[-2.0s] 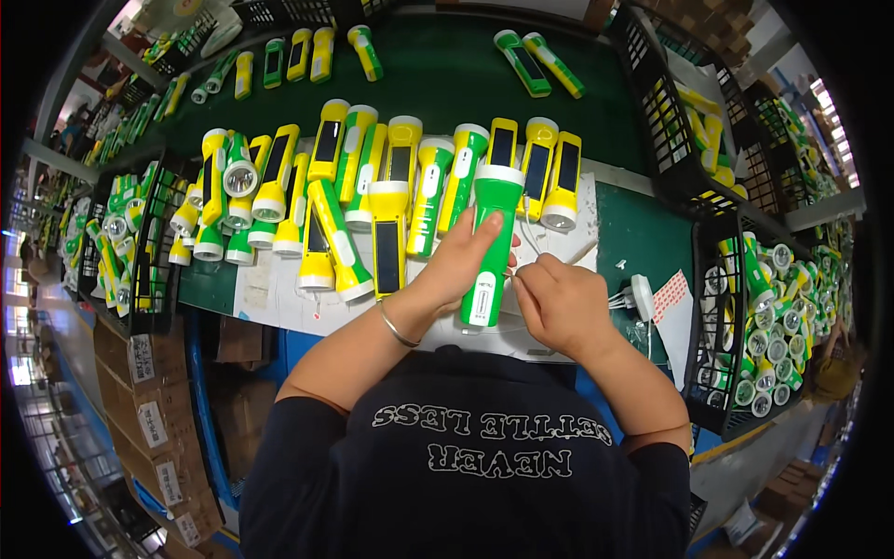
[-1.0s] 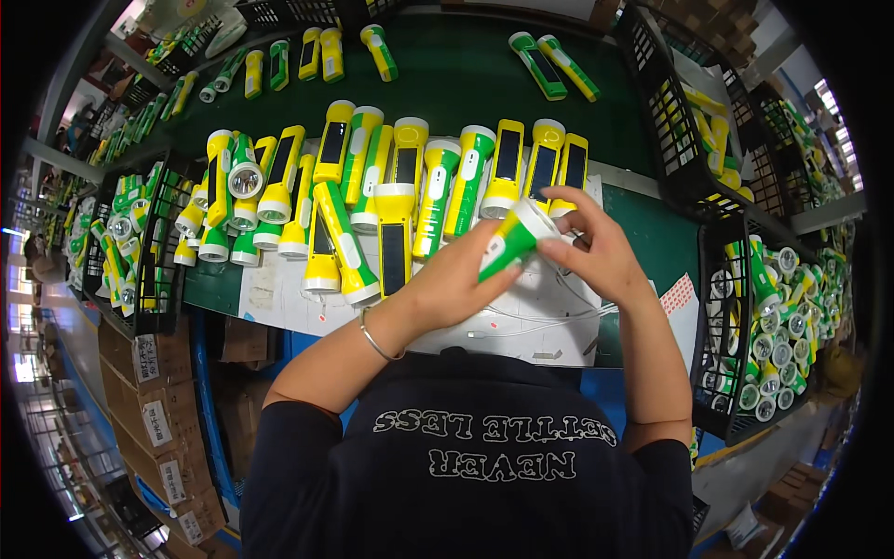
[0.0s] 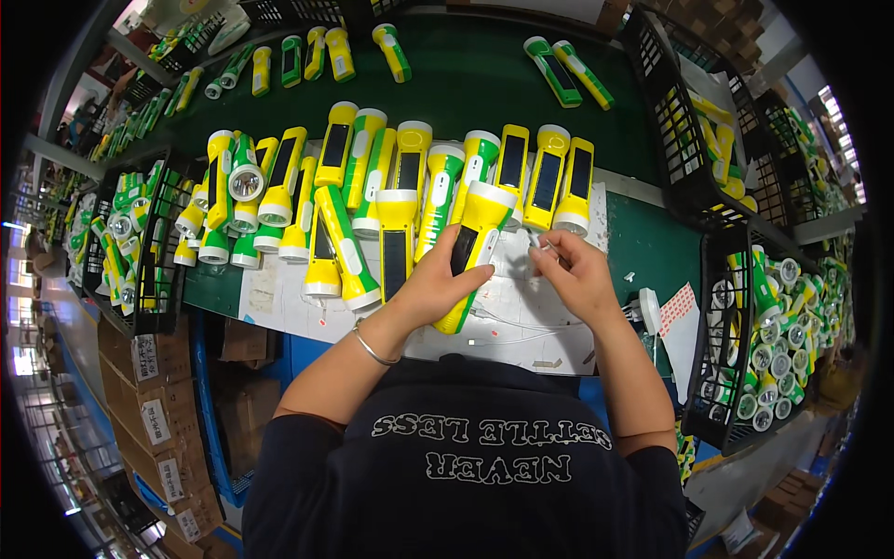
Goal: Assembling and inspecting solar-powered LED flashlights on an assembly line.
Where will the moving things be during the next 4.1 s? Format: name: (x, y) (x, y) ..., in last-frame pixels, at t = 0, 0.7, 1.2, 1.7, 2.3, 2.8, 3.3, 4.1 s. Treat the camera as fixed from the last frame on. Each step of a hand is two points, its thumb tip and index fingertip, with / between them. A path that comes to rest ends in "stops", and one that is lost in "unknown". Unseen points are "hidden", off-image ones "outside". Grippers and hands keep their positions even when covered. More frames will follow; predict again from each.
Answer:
green and yellow solar flashlight: (471, 257) (506, 258) (746, 214) (759, 279) stops
green and yellow solar flashlight: (576, 184) (576, 184) (576, 184) (591, 186) (505, 257) (491, 260) (482, 253) (502, 268)
white charging cable: (543, 254) (534, 273) (556, 299) stops
left hand: (492, 272)/(475, 233) (508, 283)/(493, 226) (528, 273)/(525, 214) (576, 243)/(600, 223) (497, 211)/(523, 228) (495, 222)/(508, 229) (467, 211)/(499, 218) (511, 287)/(505, 233)
right hand: (533, 256)/(536, 249) (529, 273)/(531, 283) (708, 261)/(721, 259) (751, 303)/(775, 314) (713, 254)/(731, 248) (537, 295)/(544, 291) (503, 363)/(516, 357) (537, 270)/(536, 214)

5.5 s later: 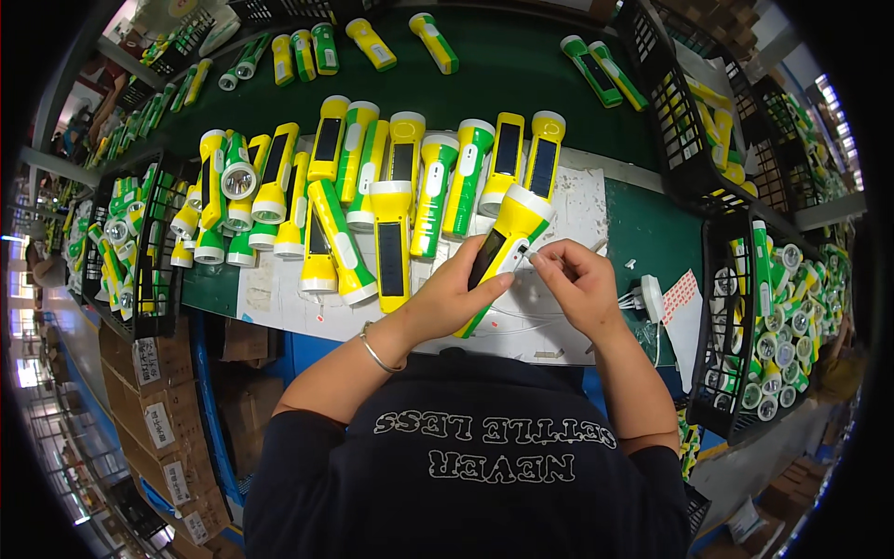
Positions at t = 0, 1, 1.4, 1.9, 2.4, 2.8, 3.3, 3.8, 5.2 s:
green and yellow solar flashlight: (499, 260) (501, 250) (463, 237) (500, 319) (504, 269) (504, 255) (530, 243) (781, 259) (768, 252)
yellow and green solar flashlight: (591, 71) (591, 71) (591, 71) (591, 71) (591, 71) (591, 71) (591, 71) (591, 71) (510, 235)
white charging cable: (538, 263) (539, 257) (540, 291) (554, 287) (567, 283) stops
left hand: (508, 283)/(501, 250) (504, 284)/(484, 229) (487, 260)/(458, 214) (524, 343)/(534, 291) (516, 258)/(521, 230) (509, 217)/(521, 233) (503, 217)/(531, 213) (493, 214)/(520, 201) (499, 194)/(524, 211)
right hand: (536, 265)/(536, 266) (531, 257)/(537, 270) (541, 277)/(550, 272) (557, 244)/(544, 244) (580, 204)/(557, 218) (510, 312)/(515, 323) (521, 316)/(529, 306) (769, 240)/(782, 251) unknown

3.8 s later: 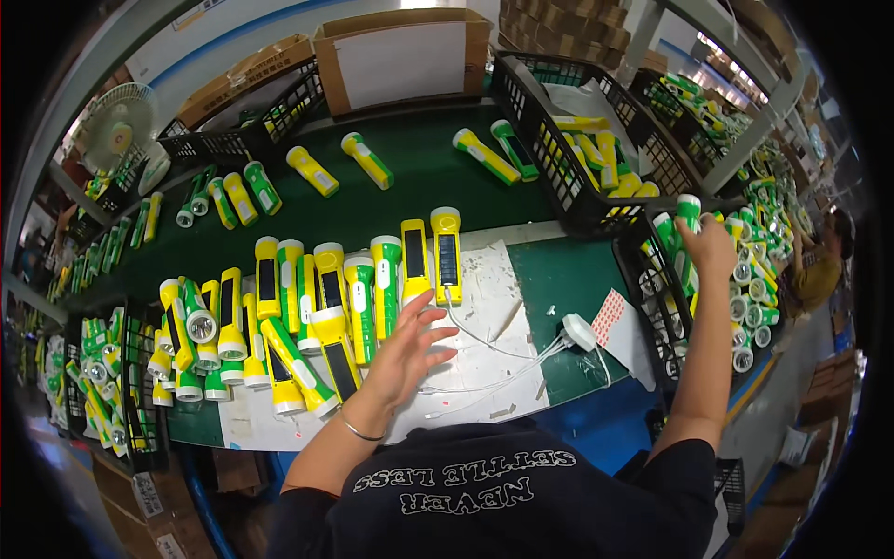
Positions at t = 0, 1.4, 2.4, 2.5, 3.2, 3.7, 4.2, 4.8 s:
yellow and green solar flashlight: (486, 155) (431, 329) (417, 318) (415, 316) (421, 340) (431, 344) (420, 344) (441, 342)
white charging cable: (489, 345) (489, 345) (489, 345) (489, 345) (489, 345) (489, 345) (459, 320) (464, 325)
left hand: (411, 315)/(435, 296) (415, 295)/(441, 302) (400, 300)/(418, 291) (395, 298)/(415, 288) (434, 332)/(424, 307) (390, 388)/(388, 346) (404, 380)/(420, 323) (420, 366)/(442, 323)
right hand: (678, 226)/(696, 227) (791, 478)/(800, 490) (462, 432)/(467, 423) (460, 437)/(464, 428) (476, 293)/(468, 299) (482, 341)/(464, 295) (452, 327)/(459, 318) (466, 326)/(474, 348)

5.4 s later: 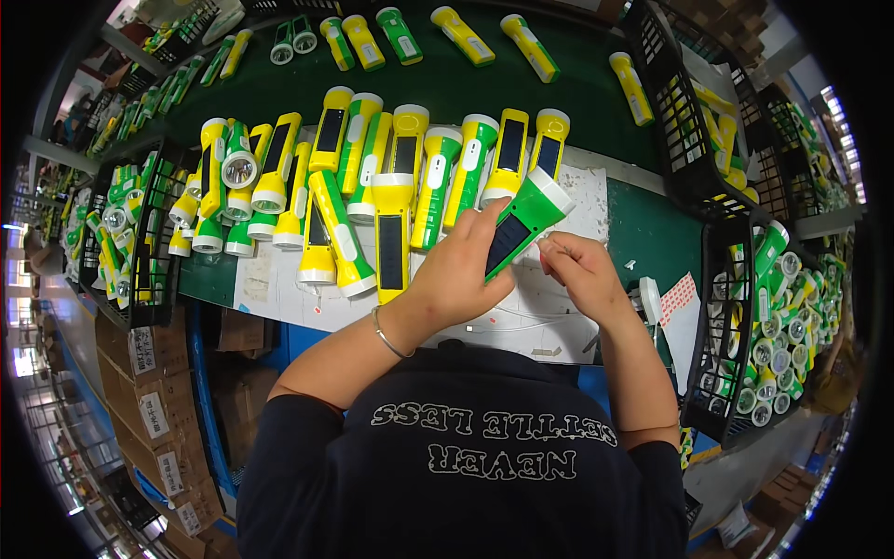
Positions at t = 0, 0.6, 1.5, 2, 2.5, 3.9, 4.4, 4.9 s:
yellow and green solar flashlight: (514, 235) (507, 244) (534, 251) (540, 214) (718, 126) (711, 135) stops
yellow and green solar flashlight: (631, 88) (631, 88) (631, 88) (631, 88) (631, 88) (507, 236) (495, 244) (500, 243)
white charging cable: (546, 247) (622, 305) stops
left hand: (504, 271)/(499, 207) (522, 280)/(504, 231) (525, 293)/(509, 239) (531, 253)/(527, 209) (501, 236)/(509, 208) (483, 189)/(523, 198) (495, 202)/(512, 211) (493, 197)/(514, 200)
right hand: (542, 247)/(548, 274) (564, 247)/(573, 197) (603, 215)/(592, 198) (523, 298)/(532, 255) (702, 129)/(717, 139) (528, 281)/(511, 271) (561, 265)/(549, 260) (525, 284)/(531, 274)

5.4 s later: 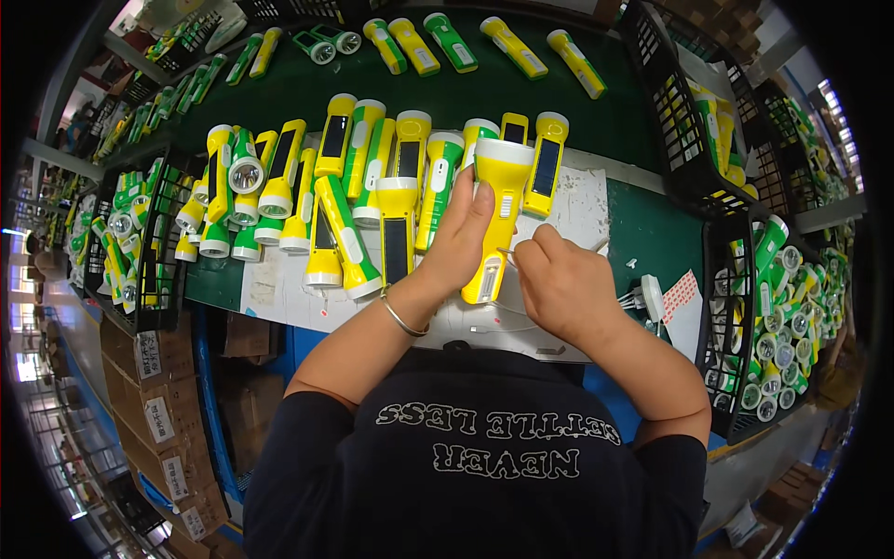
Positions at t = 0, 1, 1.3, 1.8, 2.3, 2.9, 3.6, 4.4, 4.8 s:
yellow and green solar flashlight: (493, 224) (479, 231) (499, 251) (489, 252) (493, 231) (507, 232) (721, 121) (717, 134) (717, 134)
yellow and green solar flashlight: (576, 63) (576, 63) (576, 63) (576, 63) (576, 63) (576, 63) (576, 63) (539, 123) (506, 223)
white charging cable: (626, 299) (626, 299) (626, 299) (626, 299) (539, 244) (544, 247) (566, 284) stops
left hand: (476, 181)/(499, 172) (492, 210)/(492, 185) (506, 271)/(503, 208) (472, 301)/(474, 253) (495, 275)/(478, 225) (496, 261)/(479, 208) (498, 239)/(497, 182) (500, 173)/(514, 166) (494, 191)/(517, 206)
right hand: (522, 280)/(528, 274) (510, 257)/(543, 266) (538, 254)/(538, 206) (527, 268)/(527, 218) (536, 250)/(534, 245) (537, 255)/(538, 256) (712, 137)/(730, 155) (560, 208)/(567, 218) (518, 300)/(530, 288)

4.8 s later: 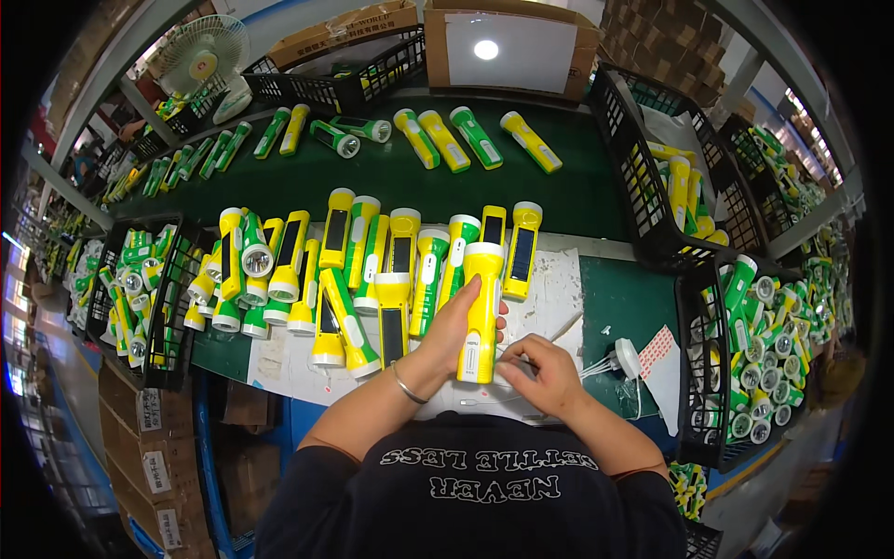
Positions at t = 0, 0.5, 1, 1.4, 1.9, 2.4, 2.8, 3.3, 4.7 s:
yellow and green solar flashlight: (479, 313) (485, 316) (466, 305) (473, 323) (483, 338) (477, 337) (486, 333) (487, 323) (681, 204)
white charging cable: (592, 369) (592, 369) (592, 369) (592, 369) (592, 369) (504, 333) (513, 333) (515, 328) (537, 382)
left hand: (473, 281)/(495, 292) (486, 289)/(496, 293) (435, 270)/(483, 289) (487, 309)/(483, 297) (433, 368)/(438, 332) (485, 370)/(479, 319) (490, 363)/(482, 311) (485, 352)/(475, 300) (483, 307)/(486, 287)
right hand: (499, 373)/(509, 363) (515, 353)/(519, 349) (481, 427)/(502, 416) (507, 329)/(535, 340) (538, 357)/(534, 293) (490, 335)/(499, 323) (517, 337)/(517, 339) (515, 330)/(517, 333) (567, 174)/(586, 173)

